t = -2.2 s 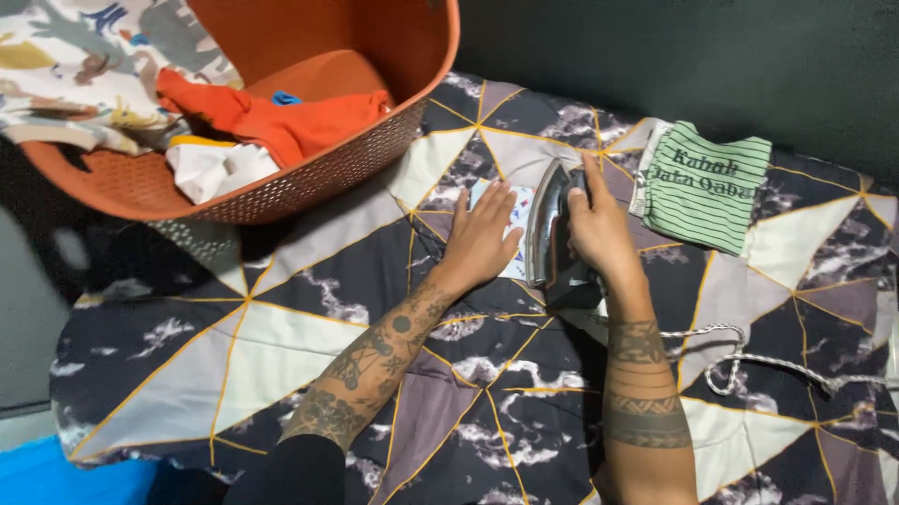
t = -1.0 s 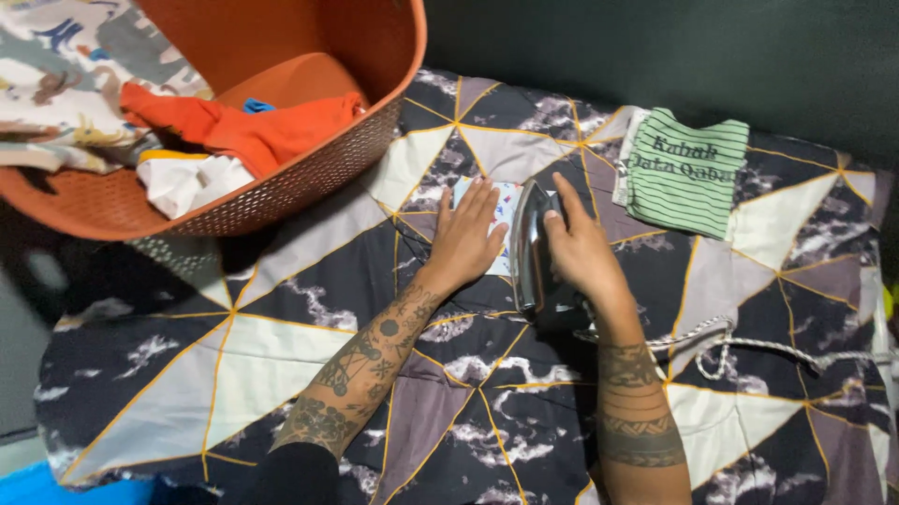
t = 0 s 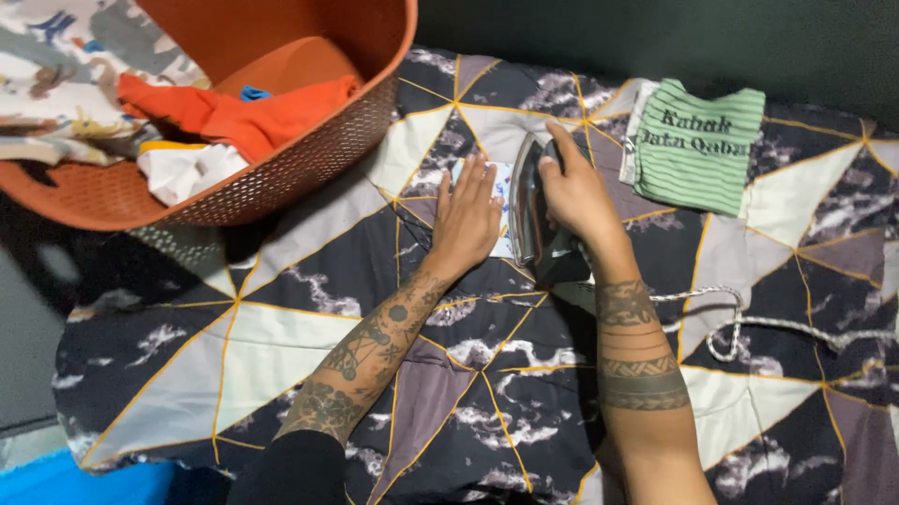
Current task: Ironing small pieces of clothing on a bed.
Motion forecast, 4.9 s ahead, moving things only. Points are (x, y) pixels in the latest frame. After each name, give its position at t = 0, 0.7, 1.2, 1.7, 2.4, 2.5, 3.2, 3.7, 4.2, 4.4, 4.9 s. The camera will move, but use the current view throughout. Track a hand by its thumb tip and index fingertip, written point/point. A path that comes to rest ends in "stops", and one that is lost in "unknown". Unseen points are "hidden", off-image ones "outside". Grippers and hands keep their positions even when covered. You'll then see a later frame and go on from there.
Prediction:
dark grey and chrome clothes iron: (539, 210) (548, 241) (544, 217) (541, 224) (549, 244) (544, 233) (548, 247) (539, 202) (553, 234) stops
right hand: (541, 161)/(548, 124) (555, 200)/(561, 161) (548, 168)/(554, 129) (546, 183)/(551, 146) (561, 205)/(566, 166) (554, 195)/(560, 157) (561, 208)/(570, 171) (544, 159)/(552, 125) (567, 191)/(582, 155) (564, 185)/(575, 156) (565, 198)/(578, 163)

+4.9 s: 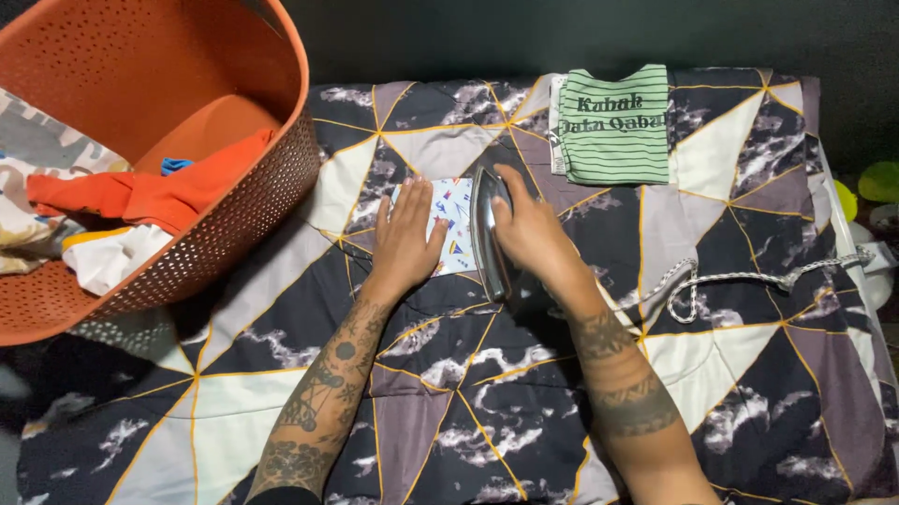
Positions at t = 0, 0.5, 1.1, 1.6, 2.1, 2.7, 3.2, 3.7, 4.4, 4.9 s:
dark grey and chrome clothes iron: (500, 234) (484, 215) (496, 243) (487, 215) (488, 222) (484, 244) (484, 226) (474, 220) (487, 244) (485, 234)
right hand: (497, 200)/(501, 165) (477, 170)/(481, 140) (492, 202)/(495, 168) (483, 172)/(487, 140) (477, 177)/(479, 142) (481, 208)/(483, 174) (482, 181)/(487, 146) (469, 175)/(473, 141) (485, 205)/(487, 170) (478, 193)/(480, 159)

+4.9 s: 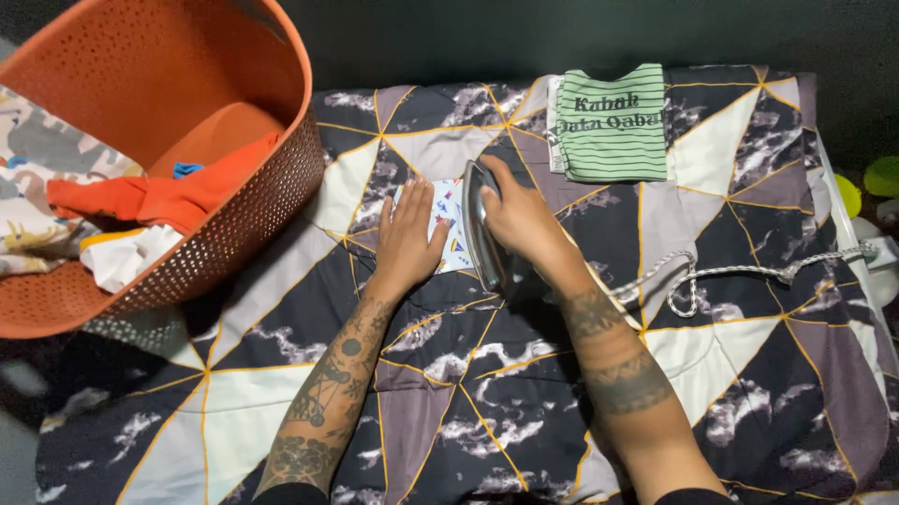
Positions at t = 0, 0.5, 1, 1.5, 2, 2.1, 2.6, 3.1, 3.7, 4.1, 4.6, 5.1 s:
dark grey and chrome clothes iron: (492, 231) (482, 218) (495, 250) (477, 208) (543, 255) (578, 254) (611, 248) (604, 250) (583, 263) (499, 237) (496, 248) (470, 224)
small pale blue printed garment: (447, 226) (447, 226) (447, 226) (447, 226) (448, 222) (447, 222) (455, 194) (502, 245) (463, 239) (466, 253) stops
left hand: (445, 225)/(427, 185) (442, 225)/(421, 188) (444, 229)/(427, 192) (440, 226)/(423, 188) (408, 211)/(374, 195) (406, 215)/(383, 222) (429, 160)/(416, 138) (517, 203)/(503, 190) (462, 197)/(443, 188) (447, 179)/(444, 184) (450, 186)/(446, 182) (438, 187)/(439, 182)
right hand: (484, 191)/(486, 157) (472, 180)/(475, 151) (496, 212)/(496, 175) (473, 165)/(477, 136) (553, 223)/(558, 188) (576, 214)/(584, 172) (620, 213)/(628, 180) (614, 219)/(620, 186) (587, 223)/(593, 184) (494, 198)/(493, 161) (497, 218)/(499, 184) (464, 180)/(469, 146)

